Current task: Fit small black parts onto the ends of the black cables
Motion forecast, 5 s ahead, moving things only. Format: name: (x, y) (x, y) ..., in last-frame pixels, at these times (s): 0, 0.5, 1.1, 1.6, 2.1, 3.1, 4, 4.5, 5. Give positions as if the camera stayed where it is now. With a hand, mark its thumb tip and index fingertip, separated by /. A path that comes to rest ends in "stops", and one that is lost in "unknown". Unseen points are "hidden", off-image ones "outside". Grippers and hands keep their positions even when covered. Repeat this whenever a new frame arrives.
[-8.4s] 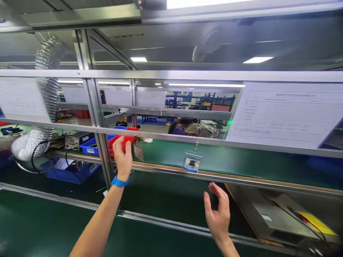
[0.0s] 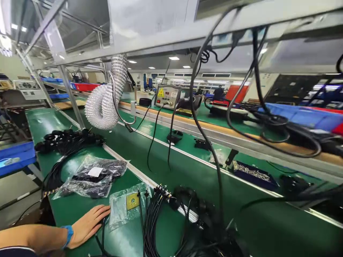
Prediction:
black cable: hidden (108, 233) (108, 233) (115, 250) (116, 235) (133, 205) (129, 207) stops
left hand: (100, 223)/(113, 212) (100, 220)/(111, 210) (101, 216)/(109, 207) (101, 250)/(107, 239) (108, 227)/(111, 228) (105, 177)/(104, 176) (124, 193)/(130, 191) (121, 194)/(127, 192) (121, 195)/(127, 193)

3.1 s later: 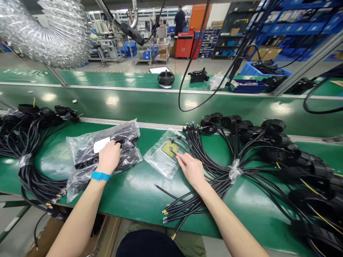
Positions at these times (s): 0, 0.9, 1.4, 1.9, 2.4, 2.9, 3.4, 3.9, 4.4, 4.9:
black cable: (176, 153) (177, 157) (175, 157) (174, 159) (175, 159) (175, 162) (175, 163) (174, 165) stops
small black plastic clip: hidden (168, 148) (166, 150) (166, 152) (169, 156) (171, 159) (172, 162) (172, 164) (172, 162) (173, 166)
left hand: (121, 149)/(118, 149) (167, 147)/(170, 143) (165, 150)/(168, 146) (164, 150)/(167, 146) (169, 157)/(169, 154) (171, 163)/(171, 158) (170, 166)/(173, 161) (172, 167)/(173, 162) (172, 165)/(173, 161) (173, 169)/(175, 165)
right hand: (179, 158)/(177, 155) (182, 158)/(179, 160) (180, 159)/(178, 159) (179, 161)/(178, 160) (179, 163)/(178, 157) (178, 163)/(179, 165) (179, 165)/(178, 166) (176, 166)/(177, 171) (178, 165)/(176, 167) (176, 167)/(177, 172)

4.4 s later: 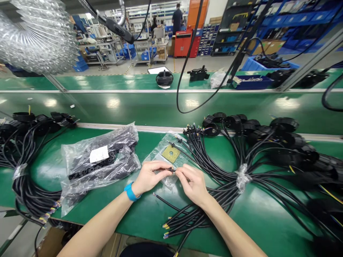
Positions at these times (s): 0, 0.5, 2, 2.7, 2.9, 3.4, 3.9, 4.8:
black cable: (175, 171) (175, 173) (174, 170) (175, 173) (174, 170) (189, 146) hidden hidden
small black plastic clip: (171, 170) (173, 173) (171, 167) (173, 172) (173, 170) (184, 142) hidden hidden
black cable: hidden hidden hidden hidden hidden hidden (162, 205) (176, 190)
left hand: (171, 173)/(173, 168) (173, 177)/(175, 172) (171, 171)/(171, 166) (174, 178)/(176, 171) (172, 175)/(174, 166) (133, 152)/(131, 149) (133, 150)/(132, 148) (135, 151)/(134, 148)
right hand: (178, 173)/(176, 175) (176, 174)/(177, 180) (176, 173)/(173, 171) (175, 172)/(180, 182) (174, 172)/(177, 179) (185, 147)/(191, 139) (168, 208)/(171, 209) (177, 191)/(176, 193)

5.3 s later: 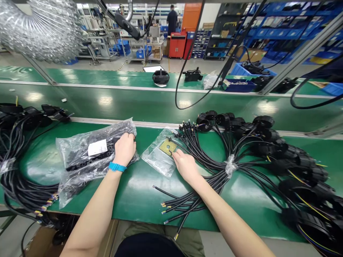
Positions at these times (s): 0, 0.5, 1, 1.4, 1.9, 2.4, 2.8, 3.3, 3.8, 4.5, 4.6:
black cable: (172, 152) (171, 155) (172, 155) (172, 157) (173, 159) (174, 161) (172, 159) (173, 161) (172, 161) (172, 158) (172, 158)
small black plastic clip: hidden (161, 145) (166, 151) (167, 155) (169, 158) (171, 161) (168, 156) (169, 160) (170, 161) (167, 158) (167, 158)
left hand: (134, 142)/(133, 140) (158, 146)/(161, 142) (165, 153)/(167, 148) (168, 159)/(167, 154) (170, 163)/(170, 158) (170, 165)/(172, 159) (169, 160)/(169, 156) (173, 164)/(171, 159) (171, 165)/(172, 160) (166, 158)/(168, 158) (167, 159)/(168, 157)
right hand: (175, 157)/(176, 159) (174, 157)/(172, 157) (175, 158)/(173, 156) (174, 160)/(174, 158) (174, 160)/(171, 164) (174, 159)/(172, 165) (175, 163)/(173, 161) (175, 163)/(175, 163) (174, 162)/(171, 163) (177, 162)/(173, 157) (177, 162)/(174, 158)

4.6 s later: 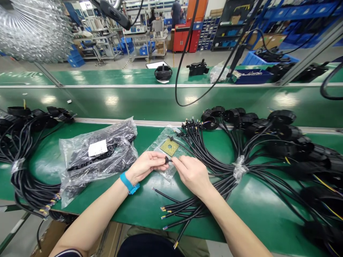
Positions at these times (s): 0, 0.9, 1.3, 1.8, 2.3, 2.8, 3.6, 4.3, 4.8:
black cable: (171, 160) (173, 160) (172, 165) (172, 161) (176, 154) (177, 153) hidden hidden hidden
small black plastic clip: (167, 160) (169, 160) (170, 165) (170, 159) (171, 152) (173, 150) hidden hidden hidden
black cable: hidden hidden hidden hidden hidden hidden (176, 208) (172, 151) (173, 154)
small black plastic clip: hidden hidden hidden hidden hidden hidden (136, 138) (145, 143) (152, 145)
left hand: (166, 161)/(168, 159) (168, 162)/(169, 157) (170, 166)/(172, 163) (158, 155)/(160, 148) (128, 142)/(125, 141) (126, 138)/(126, 139) (141, 140)/(138, 137) (148, 145)/(148, 142) (154, 148)/(154, 144)
right hand: (176, 165)/(173, 160) (173, 162)/(171, 163) (172, 164)/(173, 172) (172, 162)/(170, 164) (175, 156)/(173, 153) (176, 155)/(174, 151) (179, 212)/(182, 206) (174, 154)/(173, 151) (175, 158)/(177, 160)

